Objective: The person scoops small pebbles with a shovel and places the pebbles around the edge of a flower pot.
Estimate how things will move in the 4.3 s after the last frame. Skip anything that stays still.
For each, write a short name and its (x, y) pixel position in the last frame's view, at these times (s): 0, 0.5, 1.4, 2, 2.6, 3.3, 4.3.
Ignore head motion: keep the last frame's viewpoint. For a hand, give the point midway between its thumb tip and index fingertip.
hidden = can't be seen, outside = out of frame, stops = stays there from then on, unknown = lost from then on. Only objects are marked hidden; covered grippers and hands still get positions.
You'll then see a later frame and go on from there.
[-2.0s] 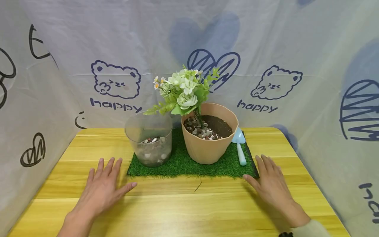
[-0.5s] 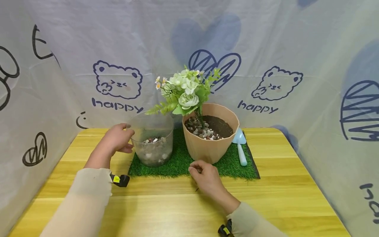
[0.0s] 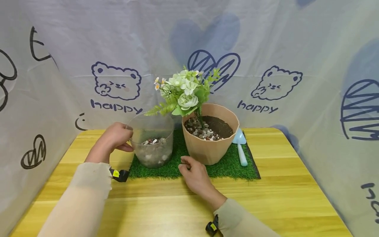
clear plastic container of pebbles: (152, 140) (154, 148) (170, 176) (188, 186) (196, 187) stops
left hand: (133, 131) (134, 137) (151, 160) (166, 168) (172, 167) (174, 161) (171, 161)
right hand: (180, 158) (174, 156) (194, 175) (211, 175) (216, 171) (219, 171) (232, 160)

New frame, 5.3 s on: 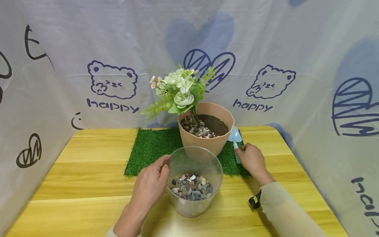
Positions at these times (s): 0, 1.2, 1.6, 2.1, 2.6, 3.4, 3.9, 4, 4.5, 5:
small light blue shovel: (236, 144) (238, 141) (239, 140) (243, 139) (262, 125) (208, 159) (200, 166) stops
right hand: (235, 149) (241, 147) (240, 140) (247, 139) (264, 129) (221, 153) (206, 164) stops

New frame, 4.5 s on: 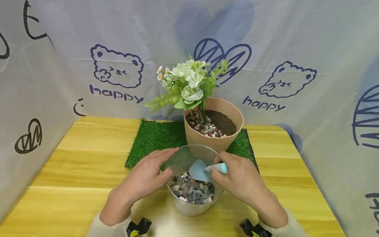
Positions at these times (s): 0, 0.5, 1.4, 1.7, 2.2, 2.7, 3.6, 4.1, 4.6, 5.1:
right hand: (212, 166) (211, 167) (214, 165) (215, 166) (209, 167) (206, 169) stops

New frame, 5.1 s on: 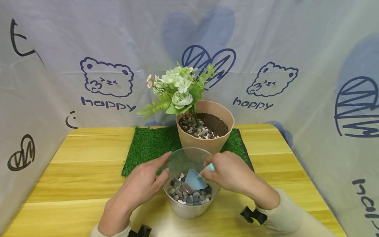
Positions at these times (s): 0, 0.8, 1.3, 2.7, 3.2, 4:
small light blue shovel: (199, 176) (194, 179) (193, 182) (197, 180) (203, 175) (234, 120)
large reddish-brown pebble: (186, 188) (178, 191) (176, 197) (173, 190) (178, 185) (213, 118)
right hand: (201, 170) (200, 170) (200, 172) (210, 165) (217, 161) (247, 113)

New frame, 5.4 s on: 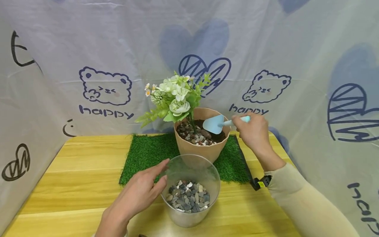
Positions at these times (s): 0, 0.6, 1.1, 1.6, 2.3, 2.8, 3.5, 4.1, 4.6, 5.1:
small light blue shovel: (224, 123) (231, 127) (206, 163) (196, 173) (193, 174) (191, 175) (190, 177) (194, 176) stops
right hand: (231, 121) (240, 124) (215, 156) (201, 170) (198, 170) (196, 170) (196, 172) (201, 171) stops

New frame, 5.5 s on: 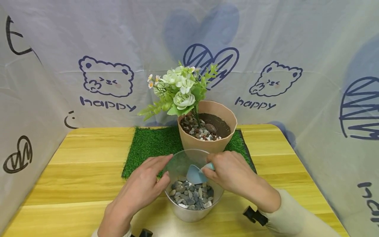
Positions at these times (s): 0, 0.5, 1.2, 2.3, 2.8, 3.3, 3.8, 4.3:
small light blue shovel: (200, 172) (201, 172) (198, 172) (193, 180) (192, 182) (193, 184) (197, 187) (199, 187)
right hand: (209, 167) (209, 167) (206, 168) (197, 172) (195, 172) (197, 175) (205, 174) (211, 174)

